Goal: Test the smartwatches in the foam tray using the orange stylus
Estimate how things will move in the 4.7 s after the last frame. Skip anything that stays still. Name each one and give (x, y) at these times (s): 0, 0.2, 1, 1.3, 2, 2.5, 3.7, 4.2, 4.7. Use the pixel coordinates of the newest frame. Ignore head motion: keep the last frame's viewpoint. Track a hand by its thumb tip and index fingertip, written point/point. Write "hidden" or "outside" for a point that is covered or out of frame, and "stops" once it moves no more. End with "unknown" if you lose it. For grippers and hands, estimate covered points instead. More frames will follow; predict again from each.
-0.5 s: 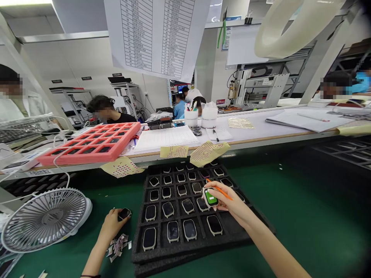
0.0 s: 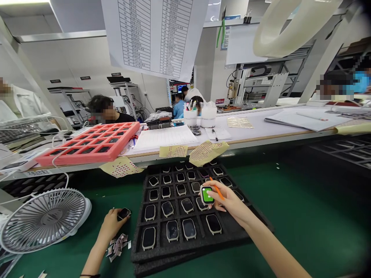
orange stylus: (218, 190) (219, 190) (193, 186) (197, 189) (221, 188) (225, 193) (234, 225) (233, 234) (251, 259)
silver smartwatch: (208, 195) (212, 196) (182, 194) (183, 194) (180, 192) (180, 193) (220, 226) (230, 226) (230, 226)
silver smartwatch: (123, 214) (123, 215) (124, 211) (124, 211) (124, 211) (124, 211) hidden hidden (163, 225)
left hand: (129, 214)/(123, 212) (128, 214)/(123, 212) (182, 198)/(185, 185) (183, 198)/(185, 183) (183, 200)/(179, 182) (184, 199)/(179, 184) unknown
right hand: (208, 190)/(203, 187) (207, 187)/(207, 189) (182, 192)/(177, 181) (186, 192)/(174, 184) (221, 182)/(202, 190) (219, 185)/(201, 191) (228, 223)/(216, 214) (224, 232)/(216, 214) (250, 254)/(221, 238)

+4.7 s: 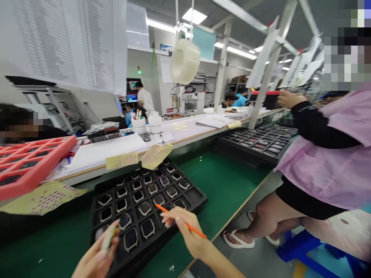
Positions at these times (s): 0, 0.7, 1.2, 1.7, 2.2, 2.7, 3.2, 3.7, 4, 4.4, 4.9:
orange stylus: (180, 221) (198, 231) (196, 230) (197, 230) (218, 225) (243, 215) (269, 219) (229, 226) (104, 221) outside outside
silver smartwatch: (110, 236) (139, 253) (139, 253) (142, 253) (170, 238) (204, 217) (199, 192) (196, 204) stops
black foam tray: (144, 202) (144, 202) (144, 202) (144, 202) (144, 202) (144, 202) (144, 202) (144, 202) (144, 202) (144, 202) (152, 209)
left hand: (110, 250)/(120, 226) (148, 271)/(152, 230) (151, 265)/(149, 231) (152, 264)/(150, 232) (181, 252)/(176, 220) (215, 231)/(209, 205) (205, 198)/(199, 186) (219, 247)/(221, 247) (87, 277)/(95, 267) (53, 276)/(56, 264) outside/(88, 261)
right hand: (179, 217)/(162, 217) (184, 221)/(173, 249) (179, 221)/(171, 252) (181, 221)/(173, 253) (208, 213)/(202, 239) (238, 202)/(234, 220) (269, 206)/(260, 218) (223, 223)/(221, 242) (204, 242)/(194, 240) (198, 194)/(199, 189) (198, 195)/(193, 193)

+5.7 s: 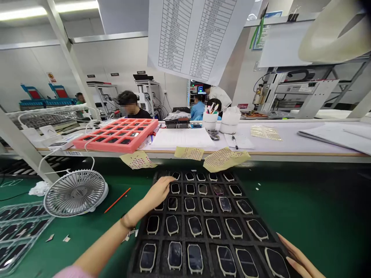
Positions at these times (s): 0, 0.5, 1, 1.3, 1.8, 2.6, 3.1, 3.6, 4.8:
stack of smartwatches: hidden (176, 173) (192, 172) (201, 172) (214, 175) (196, 173) (163, 207) (146, 205) (138, 220)
left hand: (166, 187)/(175, 180) (176, 178)/(182, 171) (192, 179)/(196, 173) (202, 176)/(203, 171) (217, 176)/(217, 169) (202, 181)/(200, 171) (156, 215)/(167, 194) (121, 232)/(123, 231) (124, 233)/(130, 234)

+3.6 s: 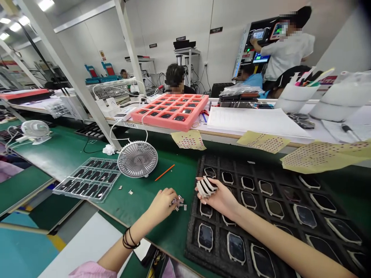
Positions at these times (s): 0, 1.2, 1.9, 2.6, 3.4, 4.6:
stack of smartwatches: (206, 187) (202, 200) (198, 208) (207, 193) (219, 197) (200, 218)
left hand: (176, 201)/(177, 201) (191, 210)/(197, 212) (180, 197)/(177, 193) (188, 185)/(189, 185) (206, 188)/(206, 196) (194, 221)/(193, 206)
right hand: (207, 178)/(198, 179) (201, 190)/(188, 192) (195, 201)/(186, 193) (210, 184)/(202, 177) (219, 200)/(216, 180) (201, 215)/(188, 198)

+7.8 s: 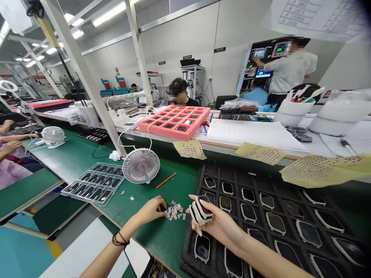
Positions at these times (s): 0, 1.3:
stack of smartwatches: (201, 212) (227, 205)
left hand: (167, 214)/(167, 211) (217, 203)/(218, 204)
right hand: (199, 199)/(189, 195) (226, 207)/(226, 186)

